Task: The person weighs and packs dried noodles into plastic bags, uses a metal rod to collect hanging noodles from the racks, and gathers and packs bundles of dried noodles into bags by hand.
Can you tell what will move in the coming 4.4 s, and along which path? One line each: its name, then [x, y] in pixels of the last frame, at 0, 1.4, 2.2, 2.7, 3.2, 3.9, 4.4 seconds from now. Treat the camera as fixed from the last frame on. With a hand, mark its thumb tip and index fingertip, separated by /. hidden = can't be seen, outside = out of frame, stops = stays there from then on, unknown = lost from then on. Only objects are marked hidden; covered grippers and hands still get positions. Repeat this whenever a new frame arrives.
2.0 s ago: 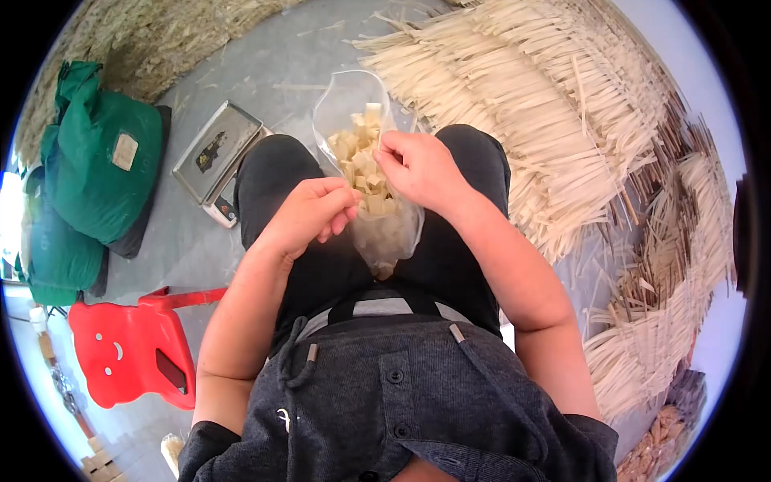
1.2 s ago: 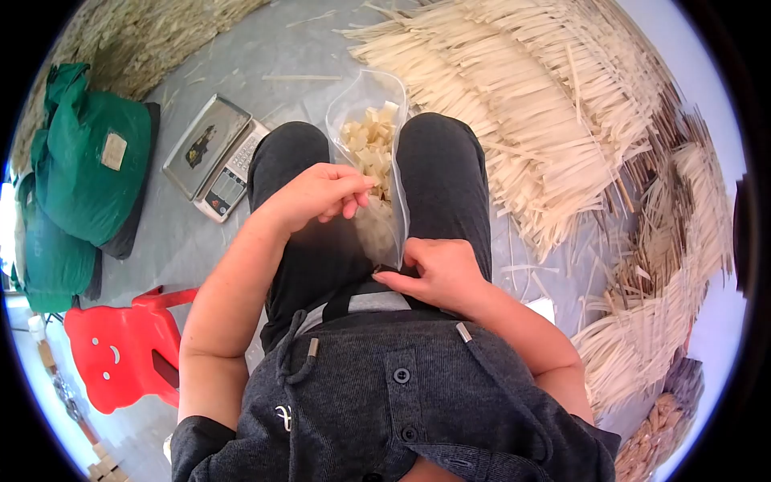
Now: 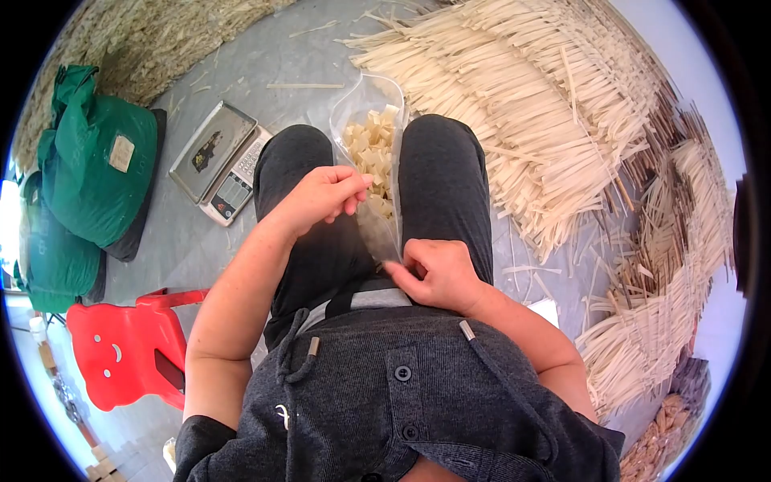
left hand: [370, 178]/[358, 201] [378, 176]/[369, 199] [377, 171]/[366, 195] [373, 170]/[365, 192] [383, 227]/[361, 235] [401, 247]/[396, 249] [402, 253]/[389, 256]
right hand: [403, 263]/[416, 266] [393, 241]/[410, 245] [386, 224]/[401, 226] [388, 215]/[400, 217] [384, 193]/[402, 207] [391, 205]/[400, 208] [383, 180]/[393, 186]

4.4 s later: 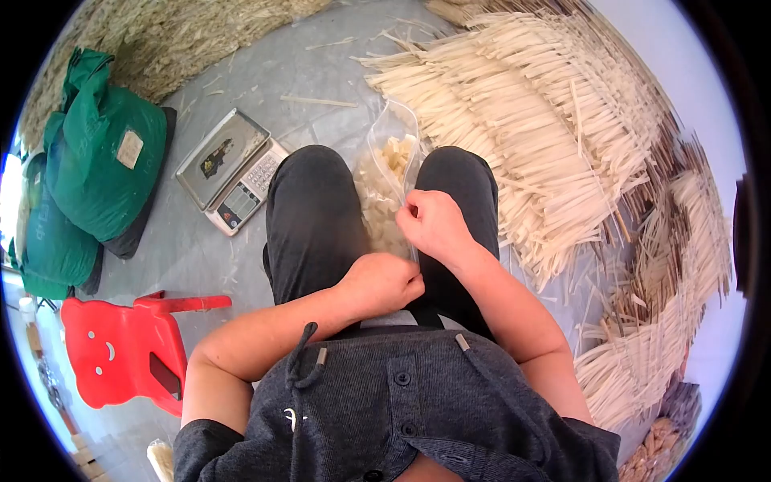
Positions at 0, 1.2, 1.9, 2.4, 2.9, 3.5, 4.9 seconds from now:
clear zip bag of dried noodles: [385, 187] [388, 190] [389, 197] [388, 188] [385, 190] [388, 191] [401, 187]
left hand: [417, 283]/[404, 285] [419, 292]/[403, 294] [420, 297]/[403, 298] [423, 255]/[390, 258] [411, 255]/[397, 258] [414, 262]/[399, 264] [395, 208]/[388, 220]
right hand: [404, 212]/[412, 218] [403, 199]/[410, 204] [409, 156]/[416, 158] [406, 213]/[410, 215] [403, 191]/[409, 194] [405, 156]/[411, 156] [404, 224]/[415, 229]

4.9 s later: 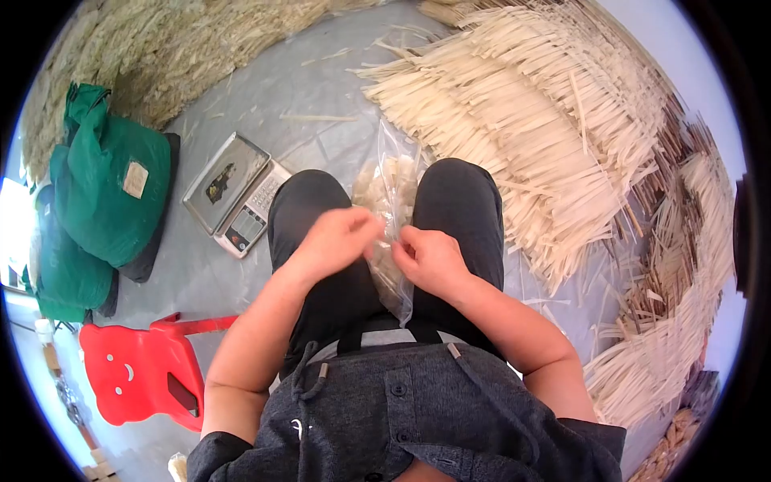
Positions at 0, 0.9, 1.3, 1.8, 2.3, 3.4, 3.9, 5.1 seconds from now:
clear zip bag of dried noodles: [390, 211] [402, 225] [401, 220] [396, 219] [392, 217] [369, 206] [374, 206] [376, 209]
left hand: [384, 234]/[379, 246] [397, 200]/[381, 207] [394, 191]/[379, 196] [389, 182]/[374, 184] [386, 172]/[370, 175] [397, 227]/[391, 231] [401, 235]/[390, 240] [348, 195]/[334, 196]
right hand: [396, 248]/[408, 252] [399, 252]/[408, 252] [399, 252]/[408, 253] [398, 252]/[407, 253] [397, 252]/[406, 253] [384, 184]/[395, 186] [385, 143]/[394, 148] [435, 91]/[441, 97]

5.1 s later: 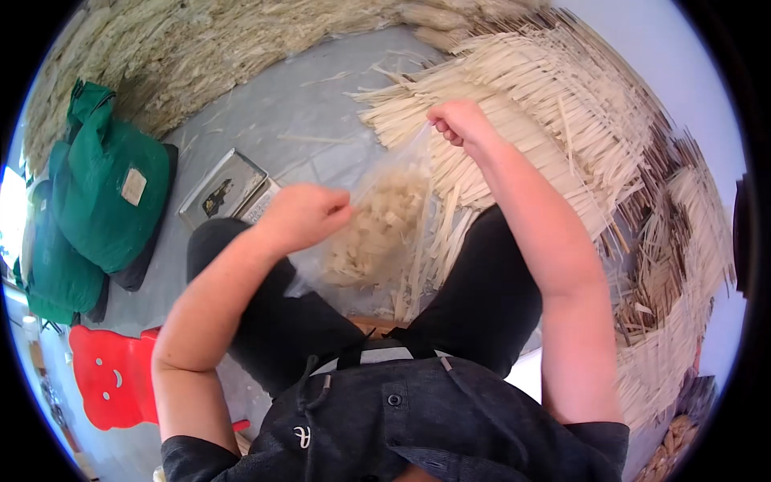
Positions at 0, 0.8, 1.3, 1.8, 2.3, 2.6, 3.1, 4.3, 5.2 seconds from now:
clear zip bag of dried noodles: [373, 227] [368, 215] [370, 209] [375, 220] [368, 204] [363, 200] [363, 194] [144, 413] outside
left hand: [349, 212]/[336, 213] [356, 194]/[352, 188] [353, 192]/[351, 188] [368, 196]/[367, 193] [327, 194]/[335, 187] [281, 200]/[288, 192] [310, 188]/[310, 184] [171, 400]/[166, 357] outside
right hand: [430, 118]/[436, 123] [380, 193]/[374, 186] [425, 167]/[420, 164] [390, 191]/[391, 184] [396, 169]/[397, 169] [394, 168]/[394, 166] [389, 167]/[389, 168] outside [231, 461]/[220, 474]

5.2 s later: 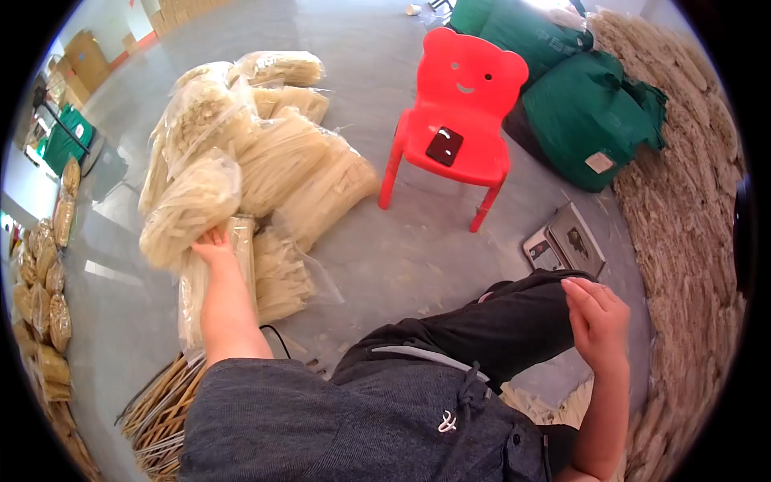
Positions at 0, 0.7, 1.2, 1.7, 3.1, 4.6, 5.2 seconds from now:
long metal rod: hidden hidden hidden outside outside [545, 461] [548, 470]
row of flat dried noodles: [560, 465] [560, 465] [560, 465] [560, 465] outside [524, 464] [536, 461]
left hand: [190, 237]/[199, 229] [658, 309]/[664, 305] [606, 458]/[601, 463] [577, 451]/[573, 451] [582, 476]/[581, 480] [553, 460]/[555, 463] [559, 456]/[559, 461]
right hand: [573, 302]/[569, 286] outside outside outside outside outside outside

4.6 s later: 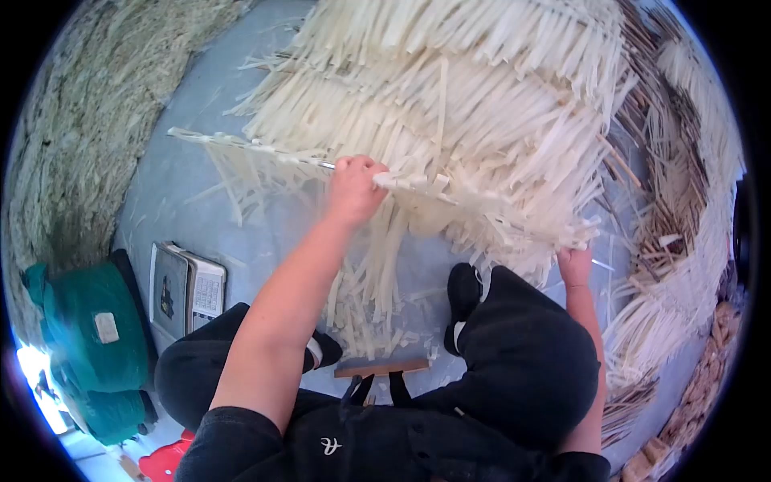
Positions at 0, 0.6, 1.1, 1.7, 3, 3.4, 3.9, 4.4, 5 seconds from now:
long metal rod: [392, 182] [403, 176] [390, 187] [440, 196] [458, 220] [450, 229] [446, 224] [459, 249] [480, 257]
row of flat dried noodles: [416, 205] [402, 189] [395, 211] [386, 209] [352, 191] [348, 193] [345, 200] [350, 234] [355, 240]
left hand: [380, 183]/[385, 173] [367, 178]/[376, 168] [234, 147]/[241, 141] [433, 189]/[441, 167] [428, 210]/[429, 210] [422, 215]/[423, 216] [426, 218]/[424, 216] [423, 240]/[421, 235] [421, 241]/[421, 236]
right hand: [558, 241]/[569, 229] [548, 238]/[562, 226] [529, 251]/[526, 244] [502, 248]/[505, 234] [525, 265]/[523, 245] [517, 246]/[518, 239] [502, 260]/[503, 253] [560, 297]/[562, 285] [513, 280]/[515, 274]

